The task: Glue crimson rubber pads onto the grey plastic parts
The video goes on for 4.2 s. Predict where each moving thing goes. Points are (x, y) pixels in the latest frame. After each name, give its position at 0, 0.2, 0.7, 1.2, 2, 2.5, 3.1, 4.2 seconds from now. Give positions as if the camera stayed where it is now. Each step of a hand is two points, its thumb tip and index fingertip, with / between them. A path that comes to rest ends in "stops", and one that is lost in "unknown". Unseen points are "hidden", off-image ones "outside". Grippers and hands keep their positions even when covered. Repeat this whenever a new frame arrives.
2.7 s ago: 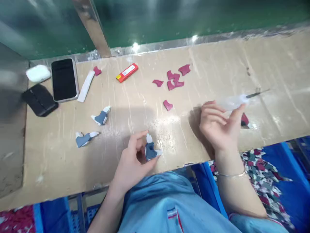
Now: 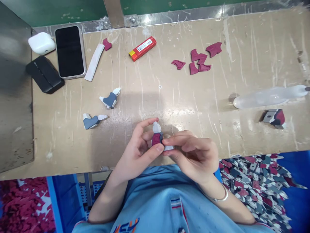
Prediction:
grey and white plastic part: (158, 138) (159, 137) (158, 139) (155, 141) (169, 137) (167, 141) (171, 144) (178, 168)
crimson rubber pad: (156, 139) (156, 139) (155, 140) (151, 142) (166, 143) (165, 146) (170, 142) (172, 161)
left hand: (171, 142)/(158, 120) (170, 144)/(158, 119) (170, 147)/(157, 121) (170, 149)/(156, 124) (168, 146)/(164, 127) (165, 146)/(160, 138) (169, 151)/(170, 148) (188, 183)/(157, 168)
right hand: (165, 148)/(179, 155) (165, 147)/(179, 158) (162, 148)/(178, 163) (162, 151)/(171, 167) (164, 141)/(182, 124) (170, 145)/(185, 132) (174, 145)/(174, 126) (176, 179)/(173, 164)

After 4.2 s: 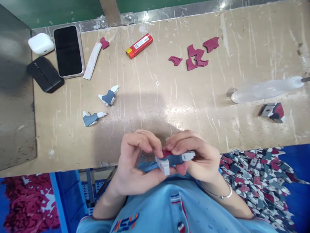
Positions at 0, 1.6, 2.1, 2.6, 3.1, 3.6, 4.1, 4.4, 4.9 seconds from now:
grey and white plastic part: (173, 160) (176, 183) (205, 187) (240, 154) (195, 136) (199, 148) hidden hidden hidden
crimson rubber pad: (167, 153) hidden hidden hidden (194, 134) hidden hidden hidden hidden
right hand: (171, 171)/(169, 157) (175, 202)/(182, 169) (208, 226)/(205, 165) (250, 168)/(238, 139) (197, 140)/(227, 124) (202, 152)/(226, 145) (268, 153)/(269, 158) (276, 154)/(267, 151) (282, 93)/(249, 84)

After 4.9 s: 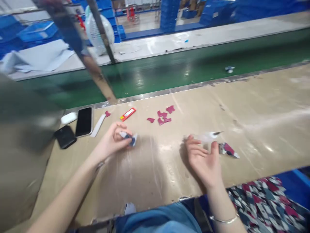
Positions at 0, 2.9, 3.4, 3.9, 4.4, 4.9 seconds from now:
translucent glue bottle: (205, 138) hidden hidden (166, 166) (178, 148) (204, 138)
grey and white plastic part: (129, 138) (143, 169) (142, 169) (142, 170) (136, 170) (135, 171)
left hand: (133, 136)/(124, 126) (144, 175)/(139, 153) (145, 174)/(138, 153) (145, 175)/(139, 153) (143, 175)/(138, 155) (143, 174)/(138, 156)

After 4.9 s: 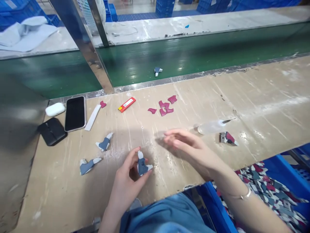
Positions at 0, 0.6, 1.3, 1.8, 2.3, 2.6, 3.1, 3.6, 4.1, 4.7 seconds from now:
crimson rubber pad: (153, 111) (152, 117) (147, 162) (144, 161) (152, 158) (154, 161) (141, 164) (141, 165) (137, 167) (138, 172)
left hand: (147, 168)/(140, 149) (148, 169)/(142, 148) (147, 167)/(141, 147) (144, 168)/(143, 147) (146, 165)/(136, 147) (145, 165)/(134, 146) (144, 173)/(142, 150) (144, 172)/(142, 150) (146, 170)/(137, 149) (151, 178)/(141, 156)
right hand: (172, 139)/(162, 136) (155, 119)/(153, 117) (157, 164)/(143, 160) (149, 167)/(145, 171) (157, 163)/(152, 157) (158, 165)/(150, 161) (150, 172)/(140, 172) (150, 173)/(142, 172) (150, 173)/(142, 173) (146, 179)/(144, 175)

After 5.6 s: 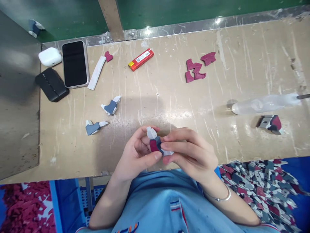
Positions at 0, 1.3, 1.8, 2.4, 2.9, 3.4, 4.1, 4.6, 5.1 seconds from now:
translucent glue bottle: (265, 104) (265, 104) (265, 104) (265, 104) (265, 104) (265, 104) (265, 104) (244, 116) (222, 127)
grey and white plastic part: (156, 143) (156, 143) (159, 141) (169, 143) (171, 143) (193, 154) (260, 131) stops
crimson rubber pad: (154, 146) (154, 145) (156, 142) hidden hidden (188, 151) (263, 131) stops
grey and white plastic part: (111, 107) (111, 107) (111, 107) (111, 107) (111, 107) (114, 103) (124, 117) (151, 142) (159, 140)
left hand: (168, 153)/(158, 132) (171, 159)/(157, 139) (166, 148)/(163, 134) (164, 150)/(159, 131) (166, 148)/(161, 141) (130, 119)/(128, 107) (131, 125)/(126, 108) (147, 147)/(155, 127) (158, 150)/(161, 135)
right hand: (164, 156)/(159, 150) (163, 156)/(160, 151) (166, 153)/(163, 146) (164, 148)/(163, 140) (170, 150)/(169, 139) (186, 159)/(189, 148) outside/(247, 107) (272, 111)/(229, 116) (219, 132)/(199, 123)

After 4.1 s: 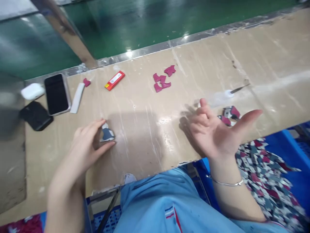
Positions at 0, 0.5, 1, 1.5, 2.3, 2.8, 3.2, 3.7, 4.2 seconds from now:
translucent glue bottle: (217, 99) (195, 115) (176, 127) (168, 140) (163, 141) (161, 148) (174, 148) (164, 143) (164, 142)
grey and white plastic part: (107, 133) (121, 152) (130, 148) (127, 145) (128, 144) (129, 145) stops
left hand: (113, 140)/(108, 124) (128, 157)/(127, 138) (140, 158)/(138, 143) (141, 153)/(131, 148) (140, 153)/(132, 148) (139, 155)/(132, 149) (141, 152)/(133, 148) stops
right hand: (257, 107)/(197, 107) (203, 110)/(183, 117) (170, 134)/(163, 128) (153, 146)/(157, 134) (149, 147)/(154, 137) (147, 153)/(155, 151) (153, 152)/(166, 157) (150, 152)/(158, 142) (152, 148)/(159, 137)

